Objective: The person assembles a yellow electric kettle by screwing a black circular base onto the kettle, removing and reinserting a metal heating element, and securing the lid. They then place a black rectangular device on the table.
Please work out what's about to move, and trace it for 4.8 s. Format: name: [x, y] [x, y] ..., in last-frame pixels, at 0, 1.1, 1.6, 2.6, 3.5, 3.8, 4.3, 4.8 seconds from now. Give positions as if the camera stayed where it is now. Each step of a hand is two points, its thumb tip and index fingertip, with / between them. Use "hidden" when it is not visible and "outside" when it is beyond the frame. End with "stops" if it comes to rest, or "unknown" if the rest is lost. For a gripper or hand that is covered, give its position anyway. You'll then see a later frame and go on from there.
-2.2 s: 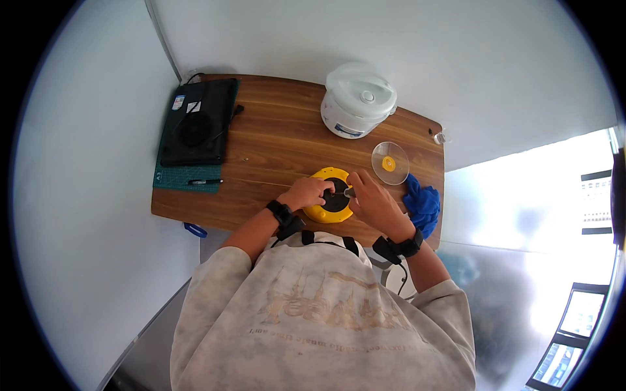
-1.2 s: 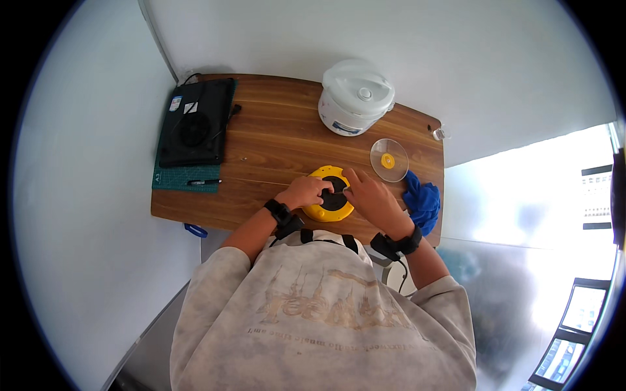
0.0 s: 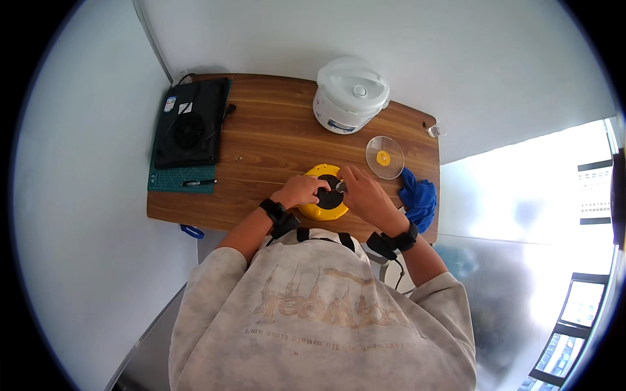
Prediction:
left hand: [316, 203]/[328, 191] [316, 203]/[327, 191] [316, 203]/[313, 192] stops

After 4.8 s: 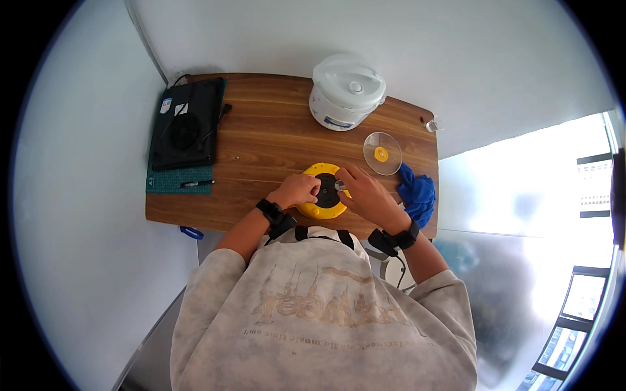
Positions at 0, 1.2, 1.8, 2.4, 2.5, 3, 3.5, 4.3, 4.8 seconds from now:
gray-handled screwdriver: [339, 186] [340, 189] [357, 193] [362, 197] stops
left hand: [315, 202]/[311, 193] [318, 194]/[324, 189] [324, 191]/[324, 189] stops
right hand: [342, 191]/[340, 177] [349, 195]/[340, 184] [364, 199]/[360, 185] [368, 205]/[368, 188] stops

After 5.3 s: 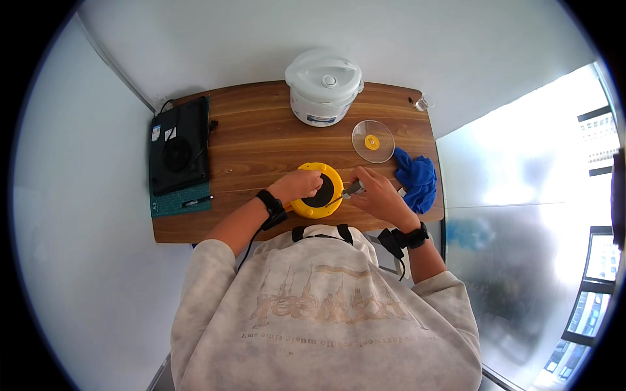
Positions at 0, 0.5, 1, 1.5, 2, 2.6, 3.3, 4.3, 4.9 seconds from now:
left hand: [314, 191]/[315, 189] [317, 189]/[312, 185] [268, 179]/[262, 178] [266, 183]/[262, 186] [260, 194]/[255, 193] [255, 192]/[254, 190] [313, 192]/[312, 192] [314, 191]/[309, 192] [312, 194]/[315, 187]
right hand: [353, 197]/[354, 181] [354, 198]/[354, 180] [354, 197]/[353, 180] [354, 188]/[360, 175] [352, 185]/[359, 173] [354, 184]/[361, 173] [362, 185]/[369, 173] stops

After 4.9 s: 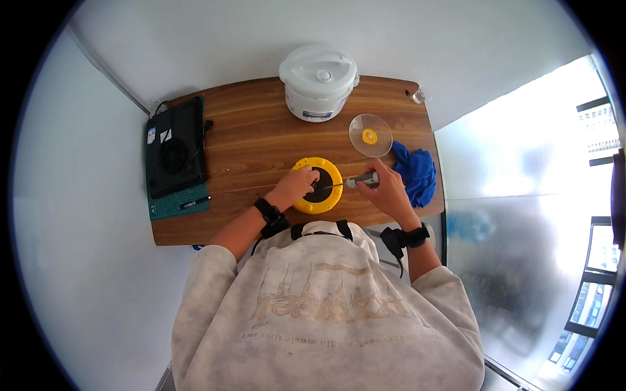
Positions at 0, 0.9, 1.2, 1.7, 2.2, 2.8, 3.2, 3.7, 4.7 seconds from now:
gray-handled screwdriver: [354, 181] [335, 187] [335, 184] [354, 190] [350, 198] [350, 183] [351, 173] [358, 180] [362, 187]
left hand: [311, 191]/[313, 184] [310, 193]/[315, 180] [310, 193]/[314, 180] [284, 182]/[284, 177] [304, 206]/[321, 182] [318, 201]/[323, 170] [322, 196]/[318, 164] [316, 196]/[320, 168] [314, 194]/[317, 168]
right hand: [361, 184]/[368, 172] [339, 193]/[331, 184] [336, 191]/[333, 179] [356, 195]/[358, 183] [351, 202]/[355, 192] [347, 190]/[351, 177] [351, 179]/[351, 168] [363, 186]/[360, 176] [367, 195]/[366, 184]

